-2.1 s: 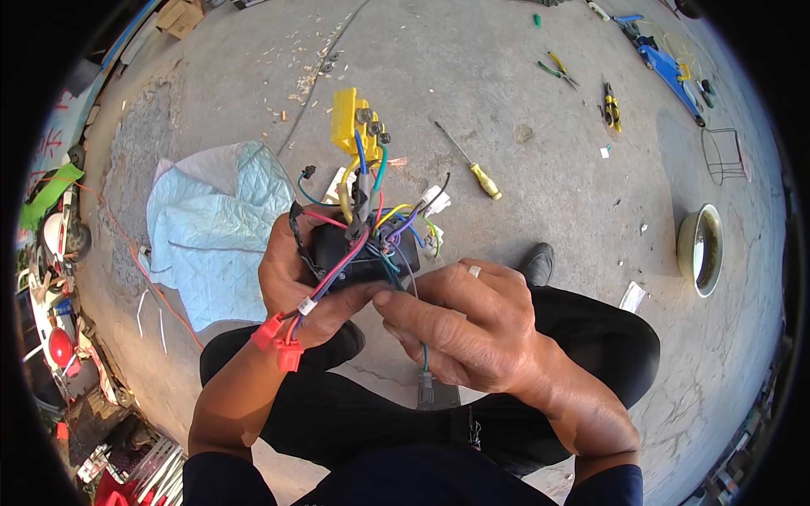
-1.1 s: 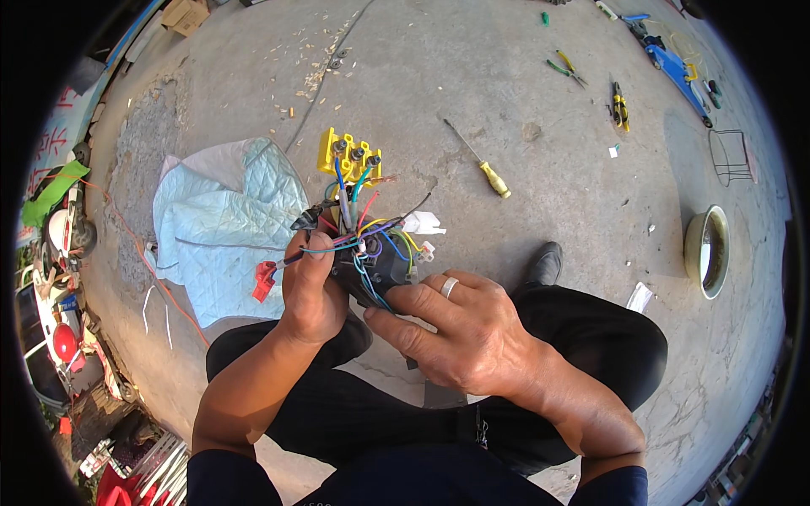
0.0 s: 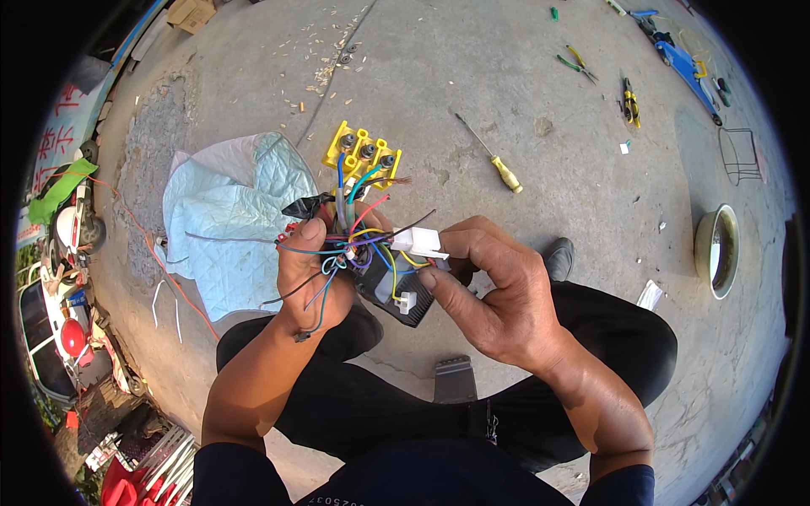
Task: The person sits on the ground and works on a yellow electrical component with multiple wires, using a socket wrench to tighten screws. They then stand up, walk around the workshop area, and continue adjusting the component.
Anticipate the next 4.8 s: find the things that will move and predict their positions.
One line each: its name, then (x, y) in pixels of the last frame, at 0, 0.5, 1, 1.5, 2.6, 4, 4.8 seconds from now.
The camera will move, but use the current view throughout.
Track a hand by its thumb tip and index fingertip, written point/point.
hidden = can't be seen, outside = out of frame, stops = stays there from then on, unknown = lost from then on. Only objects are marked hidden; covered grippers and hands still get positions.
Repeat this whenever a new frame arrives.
black controller with colored wires and yellow terminal block: (361, 231) (364, 240) (375, 247) (372, 243) (368, 244) (358, 238) (395, 269)
left hand: (303, 224)/(358, 210) (310, 254)/(364, 219) (342, 270)/(361, 238) (341, 262)/(350, 239) (330, 256)/(356, 206) (303, 226)/(363, 227) (374, 274)/(381, 268)
right hand: (428, 279)/(431, 255) (459, 247)/(458, 227) (457, 252)/(458, 235) (448, 278)/(445, 259) (446, 286)/(443, 270) (424, 328)/(423, 314) (421, 283)/(422, 286)

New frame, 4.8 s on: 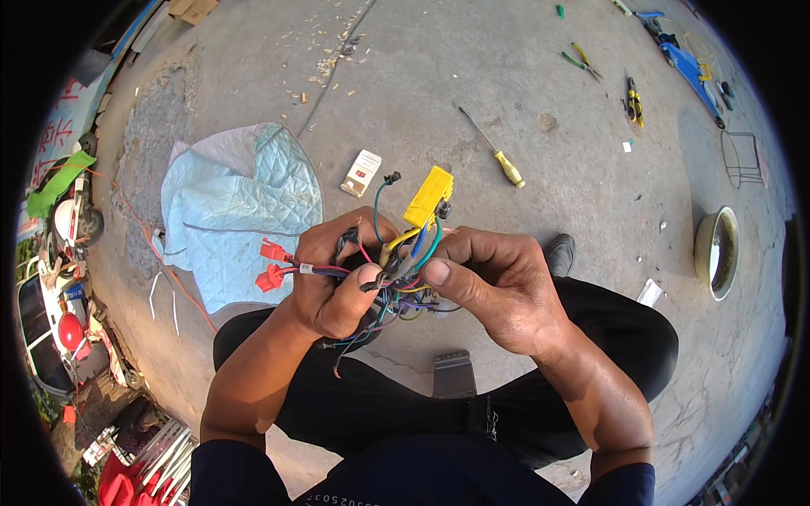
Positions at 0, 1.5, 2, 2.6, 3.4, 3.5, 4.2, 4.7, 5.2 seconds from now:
black controller with colored wires and yellow terminal block: (399, 259) (364, 242) (377, 256) (395, 275) (413, 264) (412, 262) (409, 247) stops
left hand: (378, 264)/(384, 258) (316, 224)/(380, 222) (332, 248)/(398, 260) (343, 254)/(405, 277) (416, 271)/(427, 229) (418, 268)/(427, 236) (417, 248)/(405, 241) (423, 255)/(411, 247) (425, 258)/(406, 255)
right hand: (426, 274)/(426, 277) (429, 278)/(416, 285) (475, 203)/(458, 188) (470, 215)/(442, 220) (457, 225)/(446, 216) (454, 229)/(445, 220) (449, 239)/(459, 218) (445, 245)/(451, 231) (444, 245)/(456, 231)

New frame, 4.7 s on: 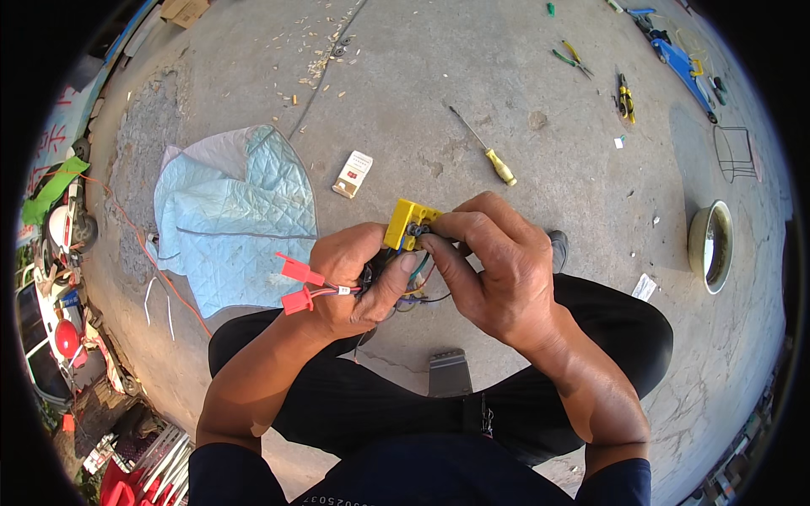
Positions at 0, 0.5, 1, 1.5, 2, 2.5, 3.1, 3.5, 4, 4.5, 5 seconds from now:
black controller with colored wires and yellow terminal block: (402, 250) (403, 250) (403, 253) (408, 254) (412, 259) (428, 257) (435, 249) (416, 268) (408, 275) (408, 303) (400, 307)
left hand: (414, 254)/(402, 246) (416, 257)/(398, 254) (418, 260)/(401, 260) (422, 261)/(412, 265) (423, 267)/(420, 275) (443, 255)/(430, 264) (459, 243)/(457, 244) (448, 252)/(438, 263) (420, 286)/(420, 271) (412, 323)/(419, 282) (406, 326)/(395, 294)
right hand: (436, 244)/(442, 230) (435, 243)/(447, 229) (440, 245)/(442, 231) (444, 244)/(450, 236) (448, 252)/(452, 245) (457, 236)/(466, 229) (460, 222)/(472, 226) (459, 233)/(463, 232) (438, 271)/(448, 251) (431, 304)/(443, 288) (421, 326)/(427, 307)

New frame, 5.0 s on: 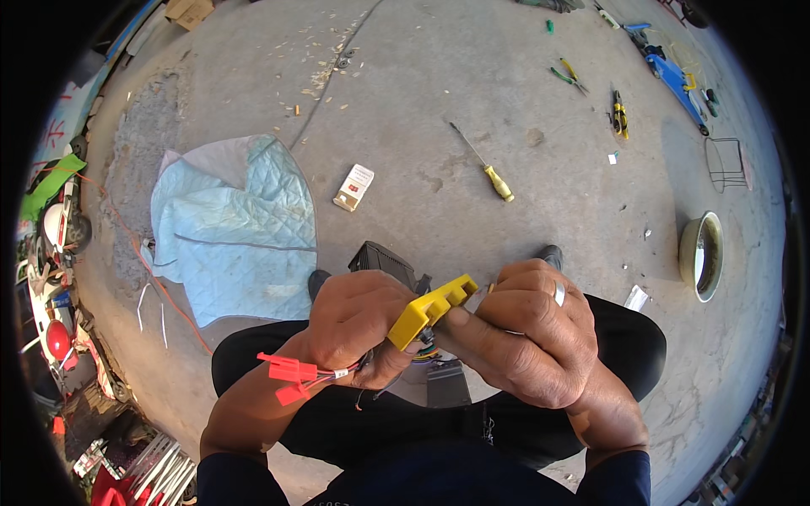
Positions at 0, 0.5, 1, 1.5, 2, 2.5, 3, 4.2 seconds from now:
black controller with colored wires and yellow terminal block: (420, 321) (418, 330) (421, 305) (418, 273) (407, 283) (407, 275) (402, 271) (391, 263)
left hand: (425, 339)/(415, 309) (427, 349)/(420, 303) (431, 317)/(422, 295) (417, 276)/(428, 263) (407, 290)/(402, 264) (401, 283)/(404, 262) (397, 280)/(400, 263) (376, 258)/(386, 238)
right hand: (439, 339)/(450, 321) (427, 357)/(446, 336) (444, 310)/(461, 292) (462, 280)/(478, 247) (446, 275)/(459, 258) (440, 279)/(453, 256) (440, 269)/(455, 251) (427, 274)/(441, 251)

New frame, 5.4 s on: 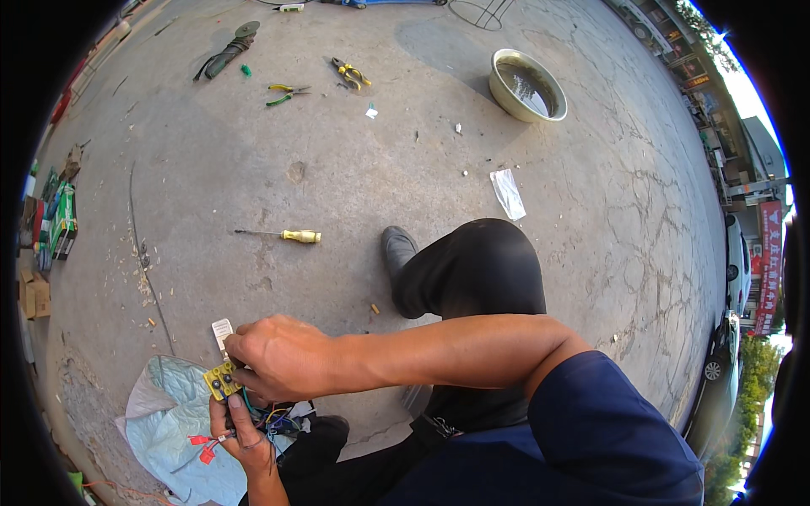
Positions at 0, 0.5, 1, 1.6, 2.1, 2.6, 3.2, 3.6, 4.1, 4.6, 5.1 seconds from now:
black controller with colored wires and yellow terminal block: (238, 397) (238, 397) (238, 398) (237, 398) (239, 396) (240, 394) (240, 395) (238, 389) (238, 389) (246, 394) (250, 379)
left hand: (230, 398)/(232, 379) (234, 396)/(239, 383) (233, 397)/(240, 384) (231, 395)/(235, 384) (231, 393)/(240, 381) (245, 392)/(240, 388) (254, 392)/(246, 393) (258, 389)/(247, 387) (257, 389)/(250, 389) (254, 383)/(255, 390) (242, 369)/(248, 362)
right hand: (249, 378)/(251, 361) (258, 389)/(248, 368) (254, 382)/(250, 362) (250, 381)/(248, 362) (236, 360)/(227, 349) (246, 378)/(240, 365) (249, 383)/(234, 372) (250, 390)/(234, 377) (247, 387)/(233, 375) (240, 378)/(236, 371) (242, 352)/(239, 329)

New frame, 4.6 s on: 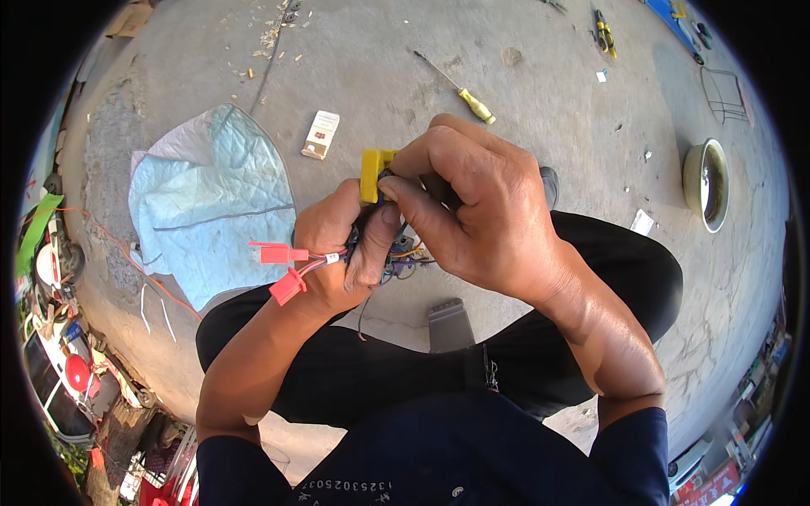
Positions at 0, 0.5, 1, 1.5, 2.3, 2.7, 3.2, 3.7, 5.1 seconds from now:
black controller with colored wires and yellow terminal block: (380, 209) (377, 192) (354, 181) (317, 169) (299, 200) hidden outside outside hidden
left hand: (398, 203)/(381, 210) (382, 176)/(388, 173) (339, 143)/(367, 139) (294, 145)/(335, 139) (268, 152)/(282, 155) outside outside outside unknown
right hand: (398, 186)/(410, 176) (434, 161)/(447, 136) (516, 100)/(487, 85) (466, 107)/(448, 129) (539, 103)/(543, 125) outside outside outside outside

